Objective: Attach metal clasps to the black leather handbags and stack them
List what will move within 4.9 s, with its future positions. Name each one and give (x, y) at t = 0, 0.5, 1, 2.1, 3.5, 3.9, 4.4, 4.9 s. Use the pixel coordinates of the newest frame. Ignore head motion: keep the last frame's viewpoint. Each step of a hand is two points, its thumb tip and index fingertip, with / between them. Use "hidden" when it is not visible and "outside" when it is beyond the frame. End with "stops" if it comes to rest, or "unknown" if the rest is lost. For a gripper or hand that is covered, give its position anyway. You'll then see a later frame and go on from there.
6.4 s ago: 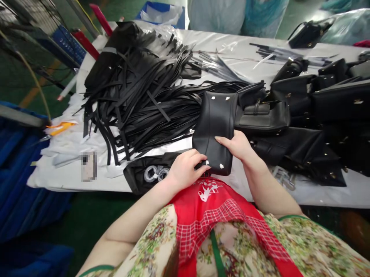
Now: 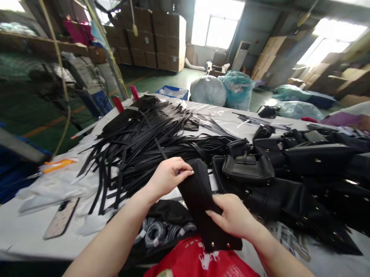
small black handbag with gold clasp: (205, 206) (194, 188) (205, 195) (230, 172) (210, 207) (216, 209) (208, 213) (208, 213)
right hand: (208, 211)/(213, 213) (202, 220)/(212, 214) (213, 206)/(220, 206) (239, 172)/(237, 168) unknown

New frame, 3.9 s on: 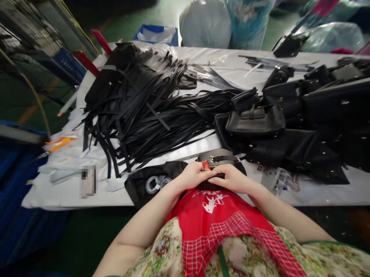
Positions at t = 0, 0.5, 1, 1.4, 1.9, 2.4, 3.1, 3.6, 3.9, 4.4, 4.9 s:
small black handbag with gold clasp: (221, 165) (213, 169) (213, 169) (215, 169) (214, 167) (213, 167) (215, 165) (215, 166) (215, 169) stops
left hand: (217, 172)/(213, 177) (201, 174)/(200, 170) (201, 169)/(198, 171) (203, 174)/(200, 176) (199, 169)/(197, 166) (203, 171)/(199, 174) (206, 168)/(205, 171) (203, 176)/(206, 166) (205, 180)/(207, 182) (210, 189)/(208, 193) (208, 183)/(203, 186)
right hand: (211, 181)/(208, 180) (207, 182)/(203, 183) (206, 184)/(206, 190) (206, 182)/(209, 190) (209, 181)/(214, 189) (210, 186)/(215, 194) (206, 181)/(212, 189) (205, 184)/(212, 192) (205, 189)/(207, 195) (211, 200)/(209, 202) (208, 197)/(206, 197)

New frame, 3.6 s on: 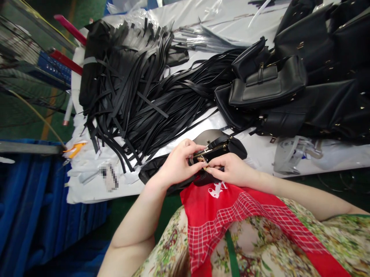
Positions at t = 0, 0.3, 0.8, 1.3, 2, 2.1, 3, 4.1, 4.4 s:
small black handbag with gold clasp: (217, 151) (218, 154) (217, 155) (216, 154) (213, 153) (212, 153) (214, 138) (198, 154) (196, 153)
left hand: (205, 164)/(207, 153) (207, 168)/(210, 169) (213, 176)/(212, 180) (212, 170)/(207, 172) (179, 151)/(186, 150) unknown
right hand: (208, 171)/(218, 177) (209, 176)/(213, 181) (216, 186)/(215, 188) (213, 183)/(212, 184) (212, 178)/(210, 179) (212, 178)/(211, 179) (229, 125)/(231, 123) (195, 149)/(190, 150) (180, 152)/(180, 150)

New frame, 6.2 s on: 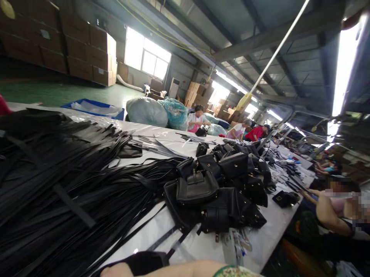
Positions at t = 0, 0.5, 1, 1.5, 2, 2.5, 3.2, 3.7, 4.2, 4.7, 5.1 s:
black flap handbag with gold studs: (197, 187) (197, 187) (197, 187) (197, 187) (194, 187) (182, 275) outside outside outside outside outside

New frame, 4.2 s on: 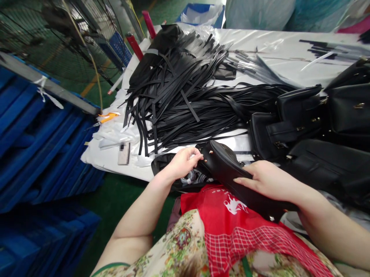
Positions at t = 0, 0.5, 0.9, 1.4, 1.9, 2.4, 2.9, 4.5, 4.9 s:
black flap handbag with gold studs: (243, 180) (243, 182) (251, 177) (245, 172) (244, 172) (265, 164) (254, 162) (248, 139) (254, 130)
left hand: (203, 155)/(202, 161) (212, 154)/(209, 154) (212, 148)/(211, 149) (264, 204)/(266, 201) (261, 203)/(253, 202) (254, 187)/(252, 189) (255, 192)/(245, 189) (214, 144)/(214, 146) unknown
right hand: (236, 179)/(243, 183) (236, 179)/(243, 183) (237, 175)/(241, 179) (231, 167)/(236, 170) (231, 167)/(233, 170) (251, 153)/(255, 158) (243, 151)/(249, 157) (261, 137)/(266, 136) (260, 123)/(257, 130)

